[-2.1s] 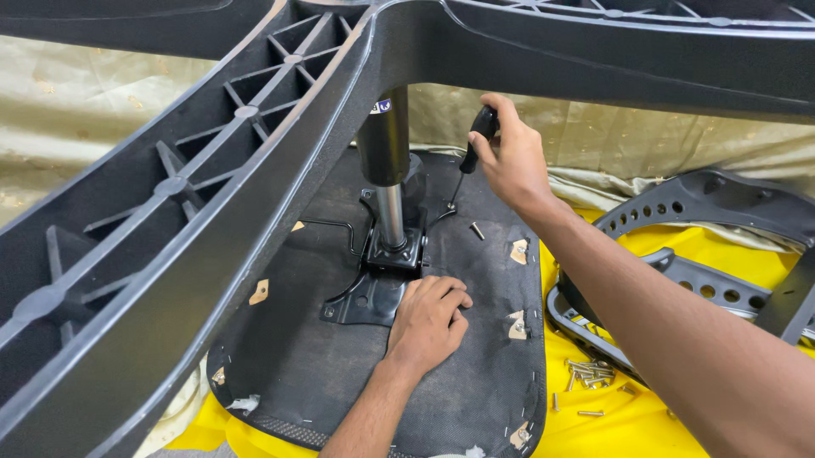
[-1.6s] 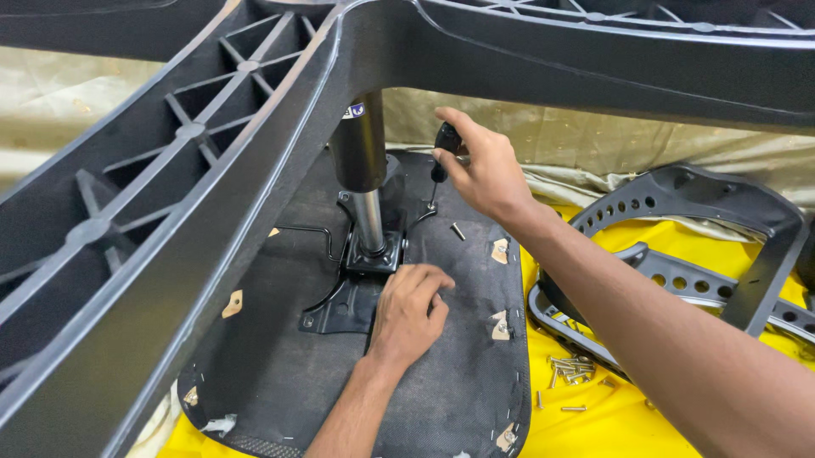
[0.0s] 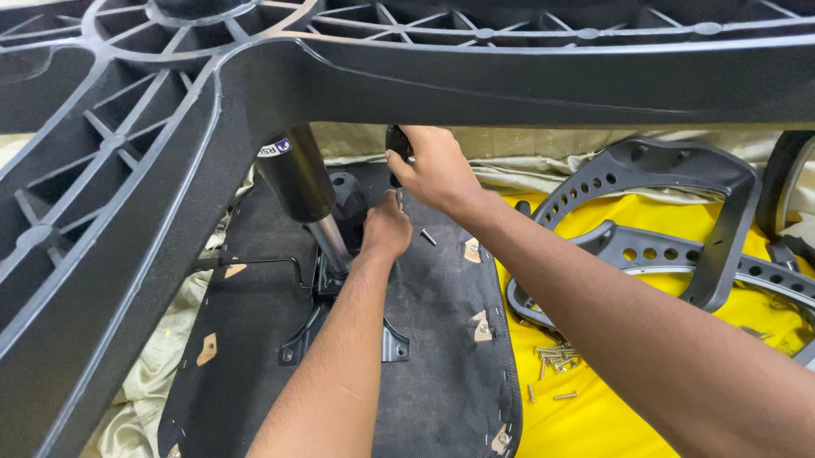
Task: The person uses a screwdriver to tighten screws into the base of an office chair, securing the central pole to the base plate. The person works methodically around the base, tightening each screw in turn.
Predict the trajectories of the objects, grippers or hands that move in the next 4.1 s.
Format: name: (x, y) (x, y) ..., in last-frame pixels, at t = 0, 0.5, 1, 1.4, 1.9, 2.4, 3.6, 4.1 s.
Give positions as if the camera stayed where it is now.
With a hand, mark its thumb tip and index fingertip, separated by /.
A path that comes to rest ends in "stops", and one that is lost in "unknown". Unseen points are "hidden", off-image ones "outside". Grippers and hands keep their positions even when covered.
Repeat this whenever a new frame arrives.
left hand: (395, 210)/(395, 194) (402, 212)/(395, 194) (409, 223)/(391, 191) (415, 224)/(389, 191) (415, 224)/(389, 194) (416, 224)/(390, 196) (427, 234)/(391, 192) (413, 235)/(388, 195)
right hand: (389, 156)/(393, 129) (368, 144)/(376, 113) (383, 132)/(396, 107) (390, 134)/(398, 113) (386, 136)/(392, 113) (394, 134)/(401, 110) (379, 139)/(403, 128) (385, 137)/(400, 121)

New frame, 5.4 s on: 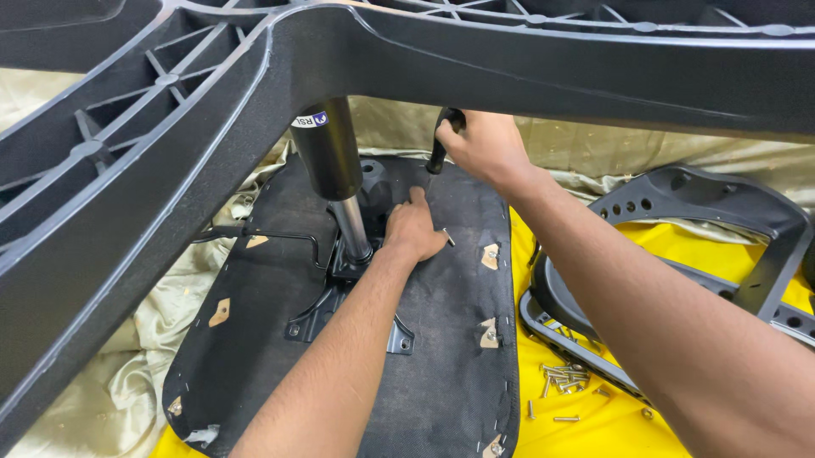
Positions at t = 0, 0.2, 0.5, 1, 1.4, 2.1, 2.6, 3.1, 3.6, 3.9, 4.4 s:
black-handled screwdriver: (438, 154) (430, 159) (419, 162) (417, 161) (417, 158) (422, 163) (416, 157) (413, 158) (416, 157) (418, 159) (425, 154)
right hand: (443, 124)/(449, 107) (424, 133)/(430, 108) (411, 130)/(410, 96) (407, 133)/(403, 100) (410, 123)/(404, 105) (409, 121)/(406, 114) (406, 144)/(423, 109) (399, 132)/(397, 97) (410, 130)/(410, 96) (407, 138)/(411, 109) (415, 134)/(424, 100)

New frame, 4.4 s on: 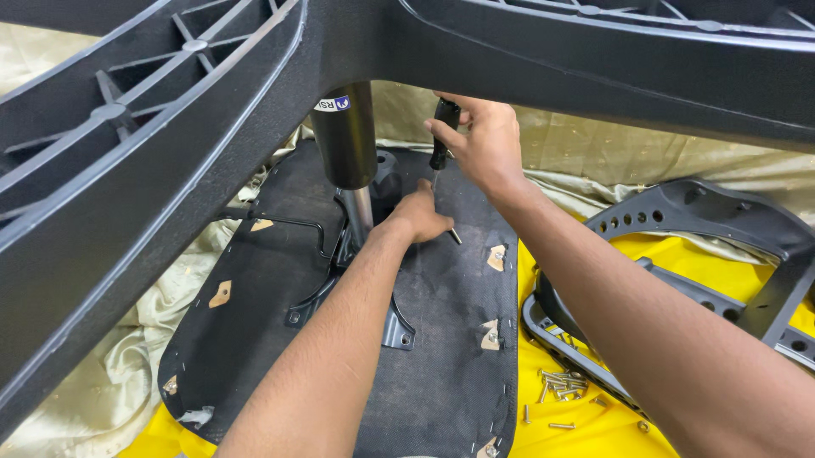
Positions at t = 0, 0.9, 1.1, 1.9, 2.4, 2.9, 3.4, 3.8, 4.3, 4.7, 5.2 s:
right hand: (432, 128)/(444, 95) (428, 119)/(436, 93) (440, 117)/(445, 90) (429, 124)/(428, 97) (436, 121)/(438, 97) (425, 121)/(433, 90) (432, 126)/(446, 96) (423, 133)/(423, 97) (426, 131)/(427, 97) (432, 132)/(435, 98) (436, 133)/(430, 103)

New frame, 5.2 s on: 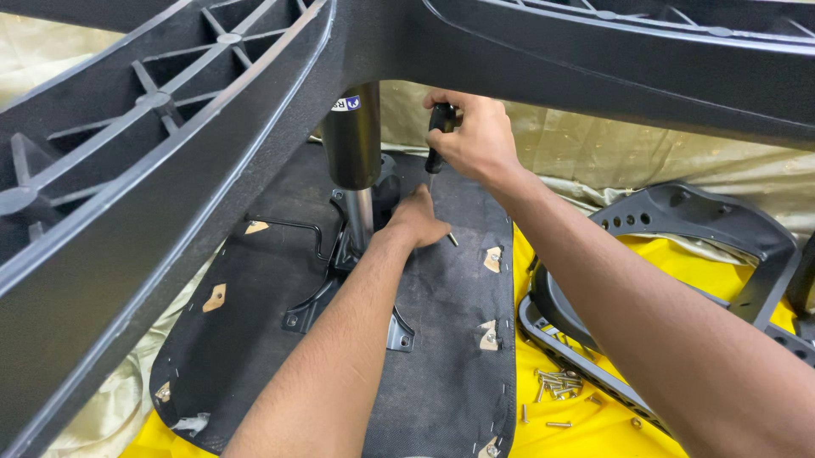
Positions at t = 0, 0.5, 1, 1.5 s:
right hand: (436, 132)/(430, 103) (419, 111)/(423, 126) (412, 102)/(427, 119) (422, 128)/(432, 137)

